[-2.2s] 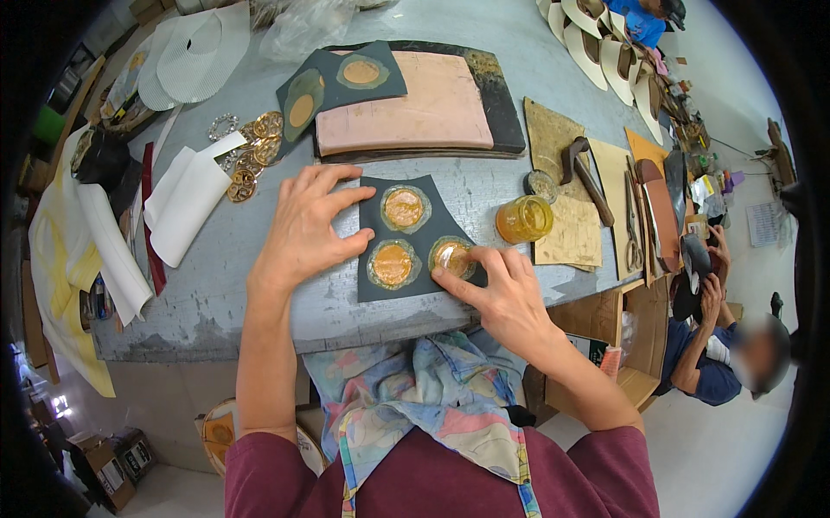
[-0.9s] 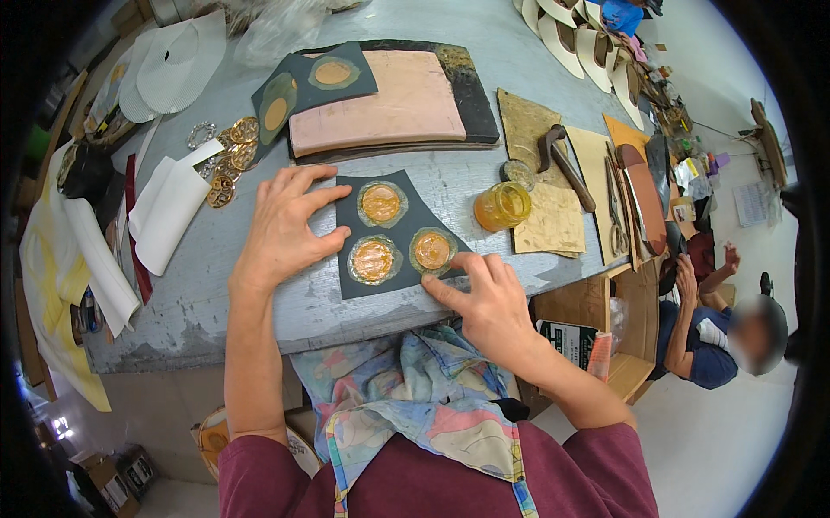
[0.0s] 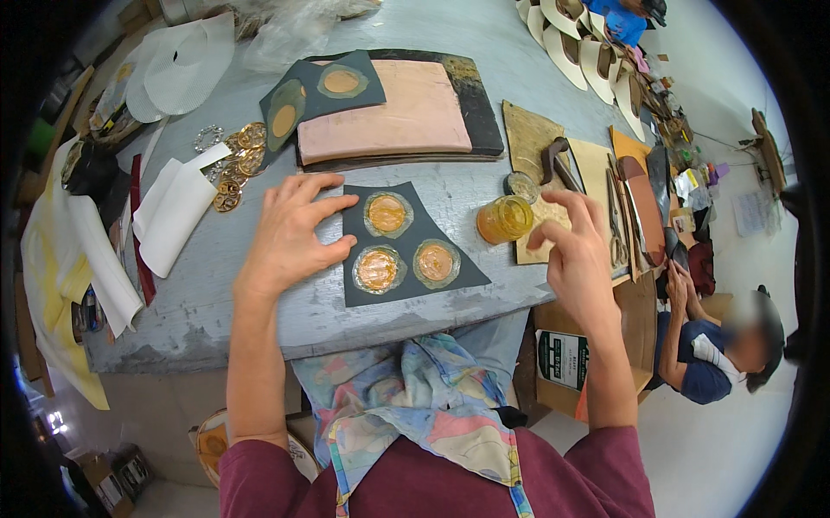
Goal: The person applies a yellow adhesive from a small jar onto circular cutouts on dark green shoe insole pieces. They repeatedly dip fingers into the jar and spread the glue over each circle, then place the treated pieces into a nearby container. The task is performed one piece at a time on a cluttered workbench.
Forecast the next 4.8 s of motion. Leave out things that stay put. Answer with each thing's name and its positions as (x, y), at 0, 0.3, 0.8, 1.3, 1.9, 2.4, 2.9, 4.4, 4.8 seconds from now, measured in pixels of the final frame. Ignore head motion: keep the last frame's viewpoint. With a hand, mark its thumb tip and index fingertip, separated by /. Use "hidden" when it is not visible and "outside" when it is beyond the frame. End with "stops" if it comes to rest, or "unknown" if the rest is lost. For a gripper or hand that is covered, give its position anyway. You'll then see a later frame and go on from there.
dark green piece with three circles: (398, 247) (397, 248) (398, 248) (399, 248) (397, 249) (375, 249) (238, 476) hidden hidden
left hand: (343, 242)/(349, 201) (343, 242)/(349, 200) (341, 242)/(347, 202) (343, 242)/(347, 201) (339, 244)/(342, 200) (336, 245)/(330, 233) (208, 493)/(204, 486) (180, 329)/(176, 310) (330, 115)/(332, 93)
right hand: (560, 248)/(532, 230) (486, 281)/(451, 249) (473, 308)/(449, 275) (465, 313)/(435, 280) (495, 291)/(468, 256) (512, 288)/(496, 256) (482, 256)/(462, 235) (470, 280)/(456, 254) (461, 286)/(449, 262)

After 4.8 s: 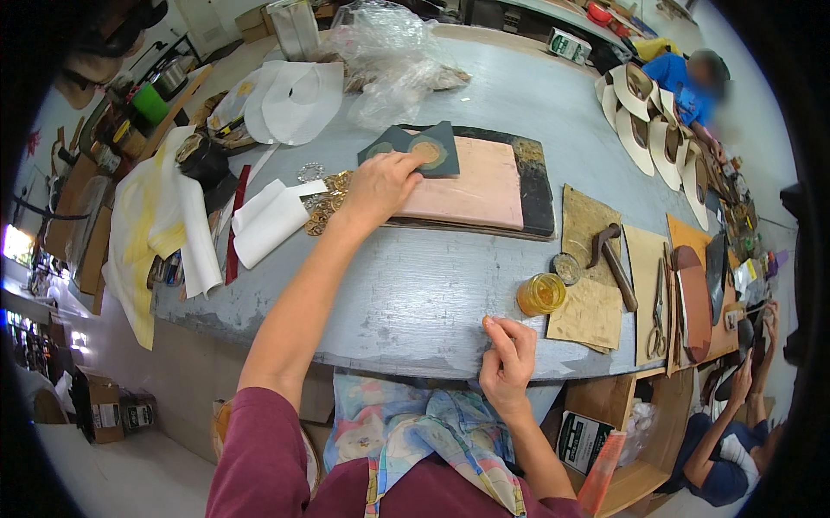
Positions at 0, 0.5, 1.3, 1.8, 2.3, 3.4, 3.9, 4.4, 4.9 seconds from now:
dark green piece with one circle: (425, 153) (454, 296) (462, 316) stops
left hand: (413, 178)/(417, 160) (437, 324)/(440, 310) (437, 302)/(449, 288) (434, 297)/(440, 290) (437, 311)/(471, 275) stops
right hand: (495, 347)/(485, 322) (572, 331)/(557, 298) (588, 314)/(572, 300) (653, 299)/(633, 234) (502, 353)/(479, 315) (479, 344)/(459, 312) (477, 344)/(457, 315) (479, 347)/(456, 317) (499, 342)/(484, 313)

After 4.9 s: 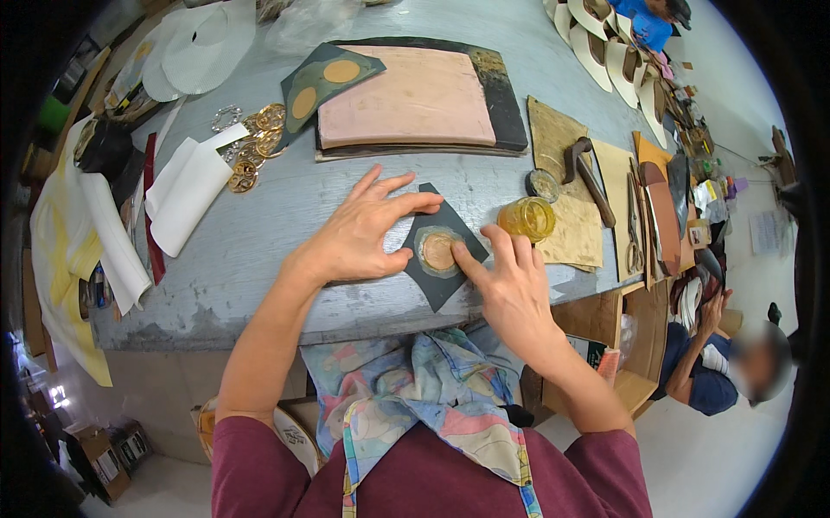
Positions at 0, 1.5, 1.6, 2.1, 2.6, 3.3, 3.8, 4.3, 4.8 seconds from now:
right hand: (484, 276)/(461, 245) (588, 267)/(557, 254) (588, 274)/(555, 262) (476, 252)/(455, 227) (476, 304)/(457, 263) (466, 267)/(446, 231) (473, 290)/(445, 266) (562, 245)/(536, 221) (565, 265)/(534, 243)

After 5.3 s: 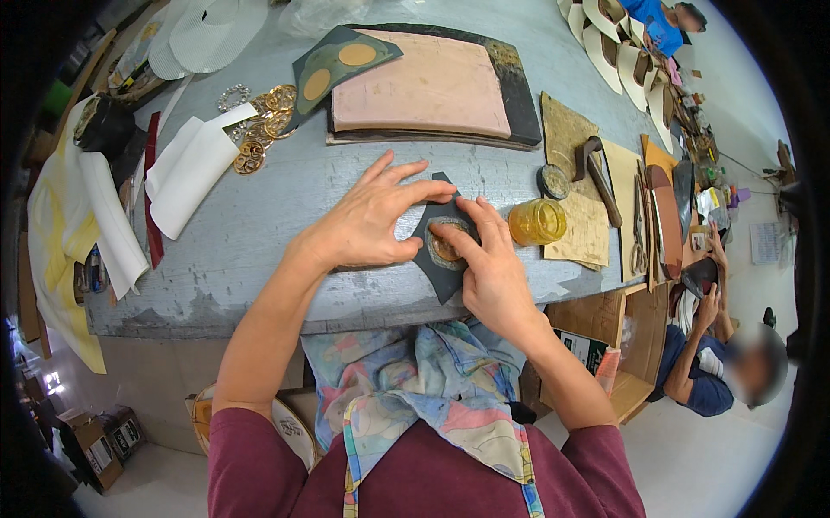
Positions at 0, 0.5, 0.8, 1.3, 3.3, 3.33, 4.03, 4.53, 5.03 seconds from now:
dark green piece with one circle: (446, 241) (450, 241) (449, 239) (449, 240) (387, 235) (354, 244) (257, 406) (246, 411) hidden
dark green piece with two circles: (336, 66) (336, 66) (336, 66) (336, 66) (336, 66) (336, 66) (336, 66) (336, 66) (344, 50)
left hand: (410, 244)/(447, 191) (409, 243)/(447, 192) (408, 241)/(445, 191) (408, 246)/(447, 193) (353, 233)/(357, 216) (321, 248)/(324, 228) (239, 401)/(236, 391) (190, 384)/(174, 373) (352, 84)/(350, 66)
right hand: (470, 264)/(440, 228) (494, 286)/(469, 260) (471, 290)/(446, 263) (476, 277)/(454, 245) (533, 283)/(515, 261) (536, 279)/(519, 258) (509, 260)/(489, 241) (510, 287)/(486, 264) (568, 266)/(558, 229)

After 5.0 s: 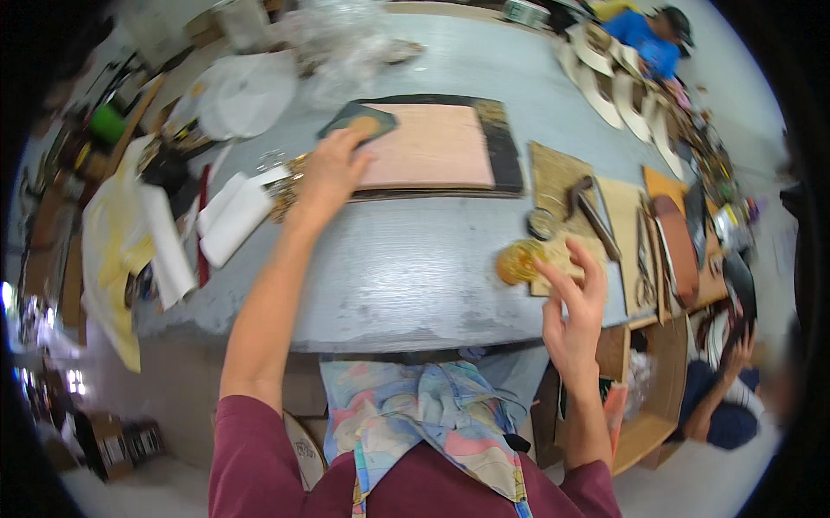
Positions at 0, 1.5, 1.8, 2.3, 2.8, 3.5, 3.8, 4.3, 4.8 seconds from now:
dark green piece with two circles: (354, 123) (419, 286) stops
left hand: (363, 152)/(360, 136) (412, 265)/(419, 254) (420, 264)/(428, 253) (427, 292)/(423, 286) (408, 305)/(400, 309) (414, 268)/(424, 256) (414, 268)/(425, 254) (409, 263)/(423, 254) (410, 263)/(423, 251)
right hand: (555, 300)/(537, 264) (621, 262)/(591, 197) (495, 323)/(462, 287) (480, 320)/(461, 263) (484, 321)/(466, 258) (487, 316)/(452, 280) (474, 307)/(446, 271) (466, 311)/(453, 278) (482, 305)/(459, 272)

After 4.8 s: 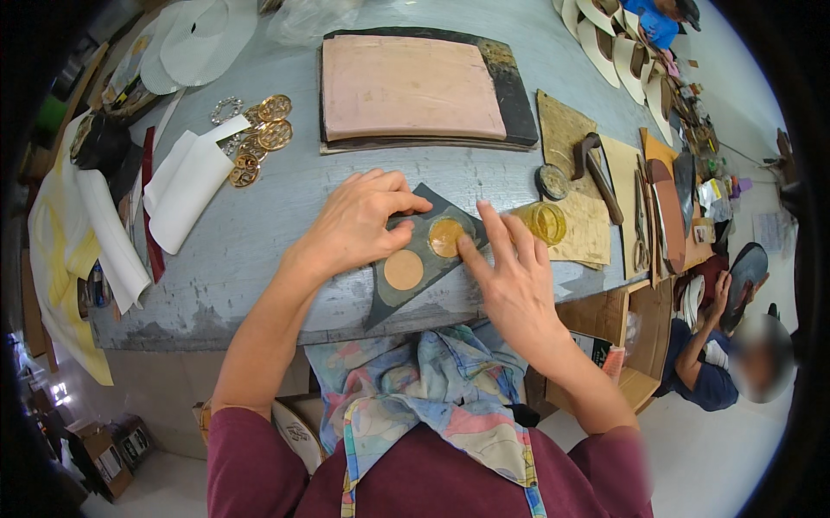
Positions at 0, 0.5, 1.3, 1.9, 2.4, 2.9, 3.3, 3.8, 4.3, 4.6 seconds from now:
left hand: (405, 224)/(419, 210) (405, 225)/(421, 210) (394, 221)/(418, 210) (397, 214)/(417, 203) (386, 232)/(404, 212) stops
right hand: (489, 271)/(464, 234) (478, 258)/(459, 227) (557, 248)/(542, 225) (594, 266)/(572, 246) (583, 271)/(543, 233) (442, 297)/(407, 264) (435, 291)/(406, 259) (447, 300)/(415, 272) (442, 302)/(404, 279) (473, 295)/(440, 274)

